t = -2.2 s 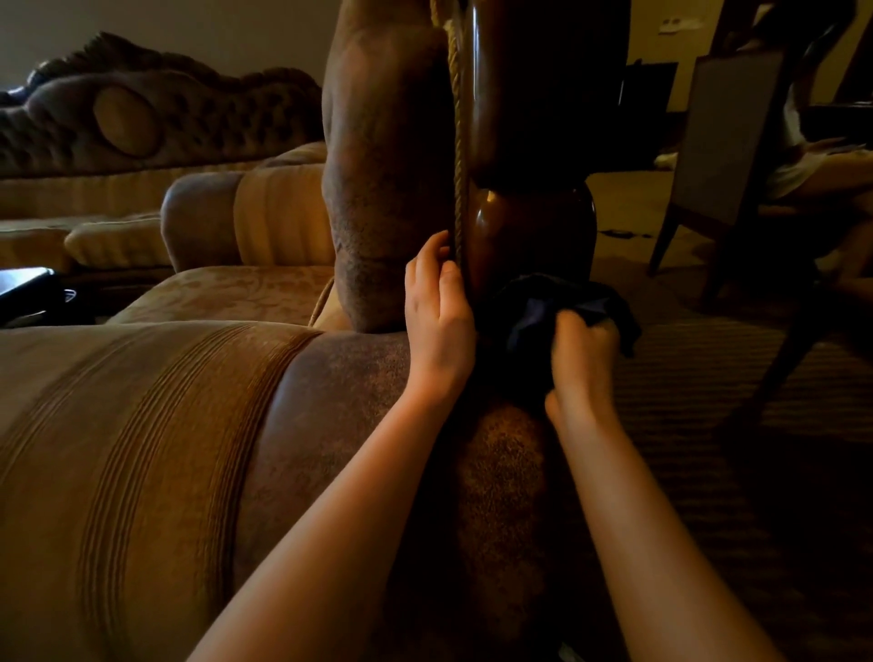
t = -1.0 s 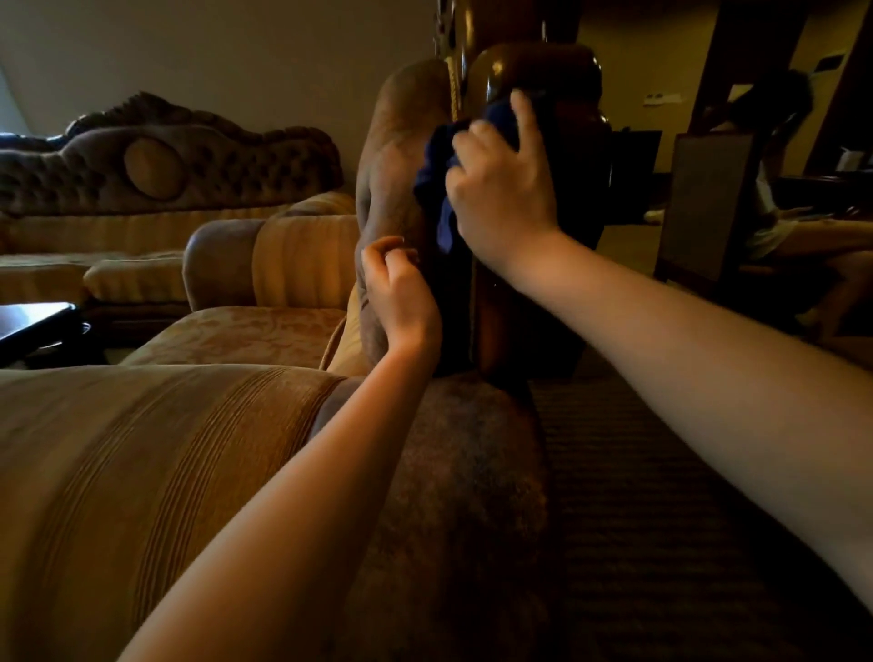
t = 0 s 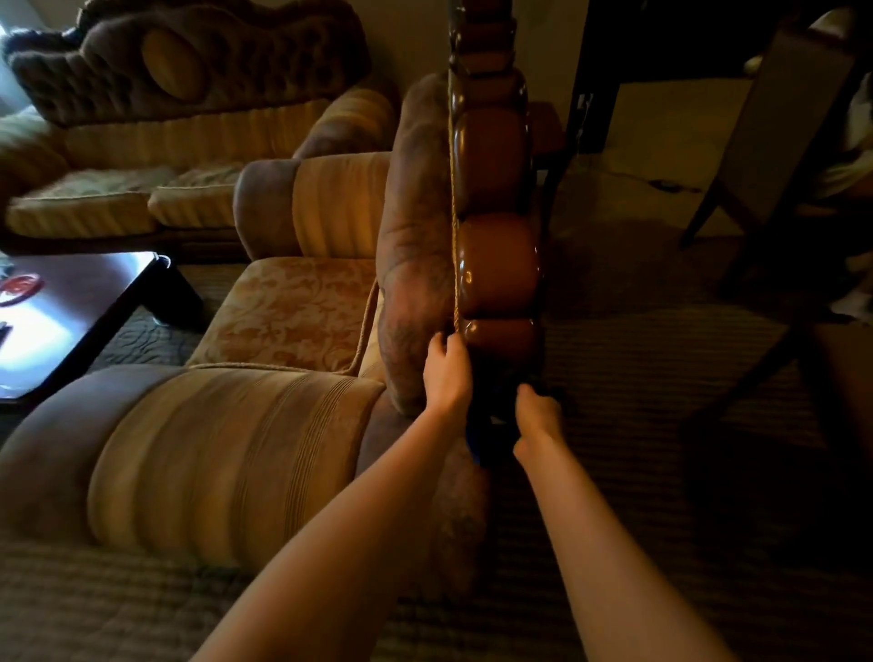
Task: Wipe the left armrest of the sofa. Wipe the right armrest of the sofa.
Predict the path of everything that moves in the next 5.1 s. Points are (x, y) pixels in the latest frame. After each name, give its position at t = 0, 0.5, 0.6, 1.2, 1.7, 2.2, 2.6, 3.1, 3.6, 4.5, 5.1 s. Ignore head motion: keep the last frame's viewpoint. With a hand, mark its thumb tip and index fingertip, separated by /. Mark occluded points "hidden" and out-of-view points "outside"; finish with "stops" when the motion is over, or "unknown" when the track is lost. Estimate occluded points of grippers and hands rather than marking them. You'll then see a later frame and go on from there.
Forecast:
dark blue cleaning cloth: (494, 416) (228, 432) (134, 464) outside outside outside outside hidden hidden hidden hidden
left hand: (458, 335)/(461, 336) (204, 358)/(222, 371) (91, 396)/(112, 405) outside outside outside outside unknown
right hand: (518, 387)/(515, 394) (194, 385)/(195, 399) (80, 421)/(83, 435) outside outside outside outside unknown

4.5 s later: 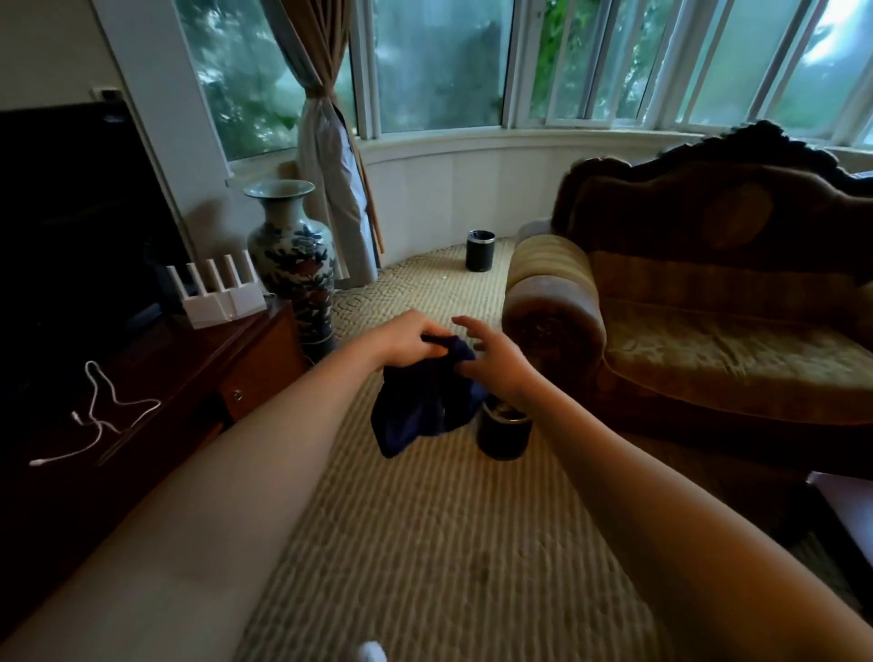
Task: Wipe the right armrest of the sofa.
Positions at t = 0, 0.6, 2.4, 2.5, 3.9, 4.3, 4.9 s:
dark blue cleaning cloth: (426, 396) (397, 301) hidden hidden (542, 180) (553, 185) (569, 191)
left hand: (443, 351)/(457, 344) (381, 273)/(380, 278) (447, 164)/(450, 167) (449, 167)/(452, 169) (533, 169)/(534, 170) unknown
right hand: (456, 370)/(451, 326) (411, 285)/(418, 280) unknown

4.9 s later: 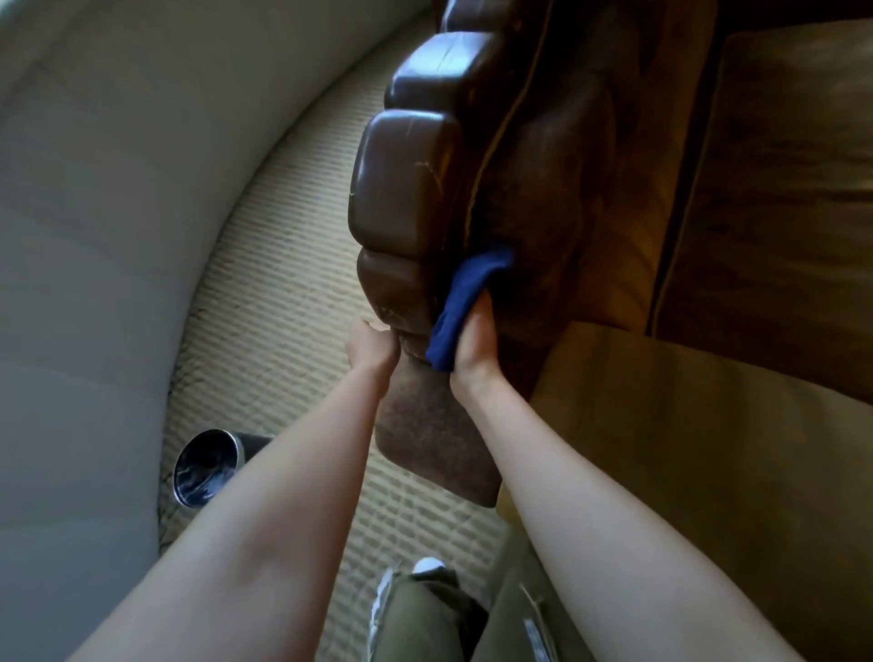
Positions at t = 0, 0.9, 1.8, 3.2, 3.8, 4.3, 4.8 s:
dark blue cleaning cloth: (462, 303) (443, 365) (433, 366) (397, 344) (399, 349) (406, 352) (408, 349)
left hand: (383, 335)/(370, 324) (391, 338)/(405, 330) (397, 337)/(412, 333) (399, 317)/(401, 319) (397, 328)/(413, 328) (398, 325)/(418, 331) (401, 316)/(420, 328)
right hand: (477, 289)/(467, 285) (471, 345)/(474, 347) (459, 345)/(456, 357) (392, 356)/(405, 358) (397, 366)/(400, 368) (416, 367)/(424, 363) (433, 363)/(431, 344)

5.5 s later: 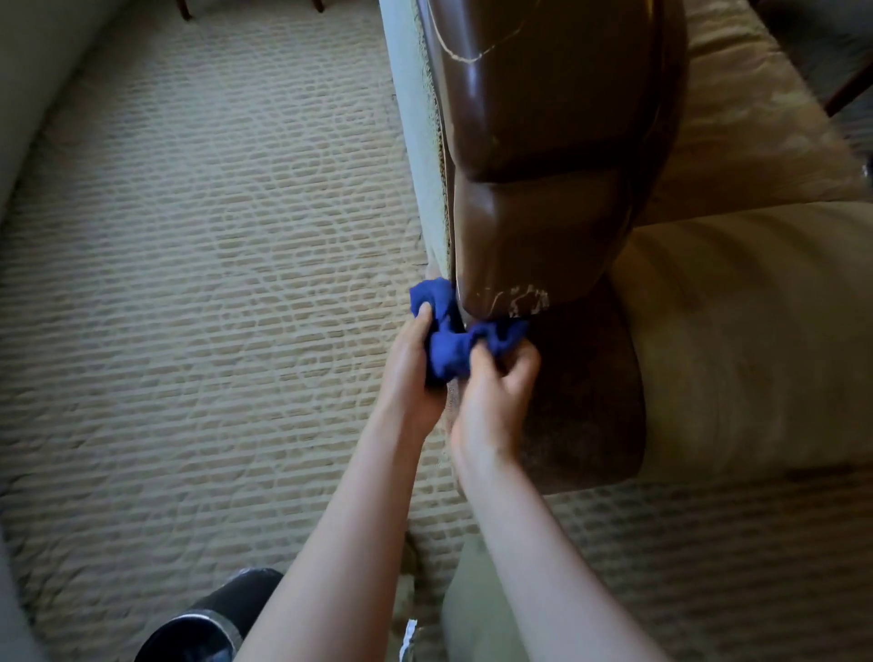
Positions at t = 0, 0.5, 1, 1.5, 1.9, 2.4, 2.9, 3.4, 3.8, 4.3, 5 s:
dark blue cleaning cloth: (456, 341) (471, 345) (470, 361) (459, 334) (502, 310) (455, 292) (547, 300) (659, 309) (514, 366) (480, 356) (429, 284)
left hand: (427, 308)/(469, 310) (442, 322)/(456, 311) (456, 328)/(461, 330) (428, 268)/(435, 271) (439, 254)/(442, 270) (465, 209)/(490, 257) (645, 217)/(640, 201) (627, 198)/(632, 179) (630, 197)/(629, 184) (610, 223)/(607, 203) (614, 252)/(572, 234)
right hand: (476, 342)/(499, 323) (494, 348)/(512, 331) (507, 336)/(521, 330) (516, 332)/(535, 319) (618, 272)/(633, 261) (519, 292)/(561, 301) (642, 253)/(632, 241) (663, 212)/(659, 201) (588, 302)/(563, 288) (488, 346)/(525, 358) (439, 269)/(462, 308)

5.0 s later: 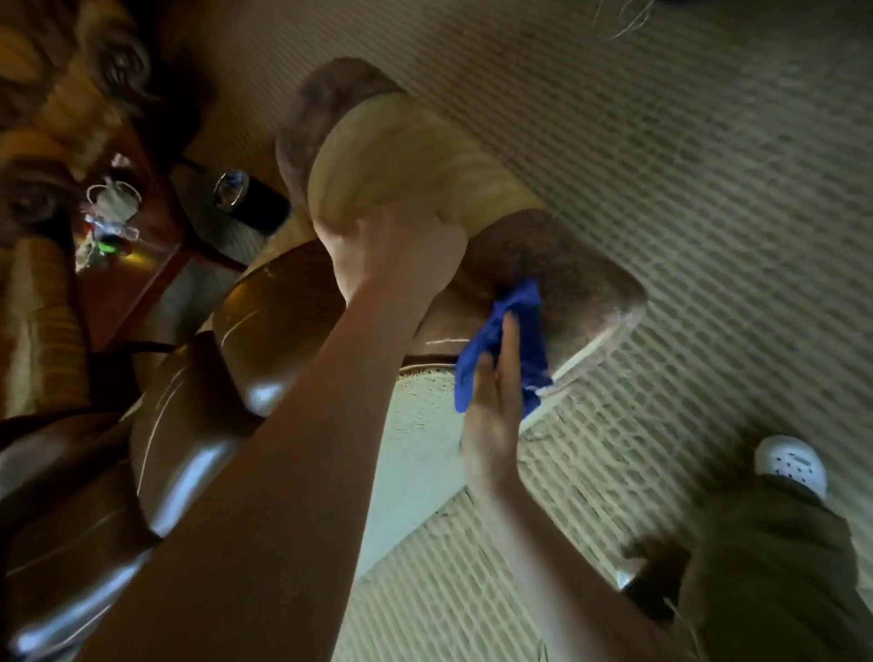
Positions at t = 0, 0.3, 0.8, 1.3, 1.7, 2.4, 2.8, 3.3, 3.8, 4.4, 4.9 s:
dark blue cleaning cloth: (499, 348) (502, 326) (505, 305) (495, 308) (528, 318) (505, 356) (497, 240) (396, 224) (379, 251) (338, 241) (417, 243)
left hand: (431, 207)/(430, 233) (423, 203)/(425, 233) (421, 201)/(419, 244) (417, 199)/(417, 230) (416, 199)/(411, 222) (415, 187)/(412, 218) (384, 179)/(402, 202) (205, 256)/(216, 247) (185, 272)/(208, 293) (176, 279)/(197, 271) (203, 275)/(208, 295)
right hand: (484, 349)/(504, 308) (500, 320)/(507, 283) (506, 300)/(505, 271) (453, 294)/(433, 269) (528, 304)/(508, 294) (519, 346)/(521, 320) (429, 254)/(406, 259) (352, 244)/(308, 236) (301, 210)/(311, 252) (258, 240)/(279, 272) (336, 219)/(312, 241)

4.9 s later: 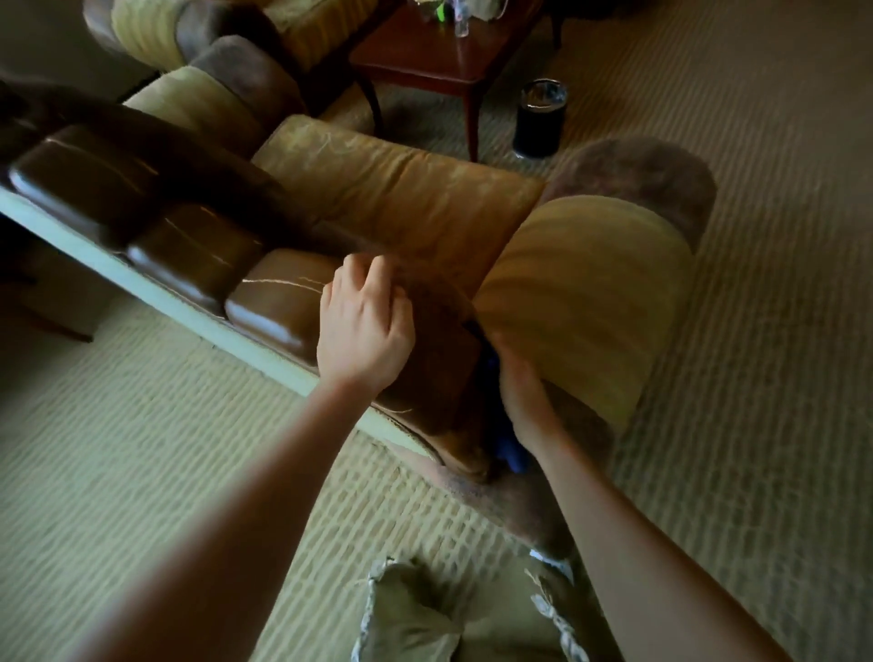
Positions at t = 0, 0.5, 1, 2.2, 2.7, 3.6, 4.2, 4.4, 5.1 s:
dark blue cleaning cloth: (496, 403) (389, 278) (519, 439) (441, 337) (385, 297) (427, 323) (463, 341) (422, 317) (449, 399)
left hand: (395, 287)/(389, 279) (367, 289)/(353, 261) (369, 287)/(355, 269) (363, 289)/(359, 268) (349, 251)/(375, 246) (354, 252)/(387, 233) (359, 246)/(392, 230) (388, 246)/(413, 251) (432, 348)/(451, 375)
right hand: (491, 330)/(468, 317) (386, 251)/(360, 282) (499, 375)/(478, 387) (435, 293)/(409, 287) (360, 245)/(377, 291) (359, 326)/(390, 294) (381, 258)/(395, 275) (410, 268)/(404, 308) (465, 396)/(491, 398)

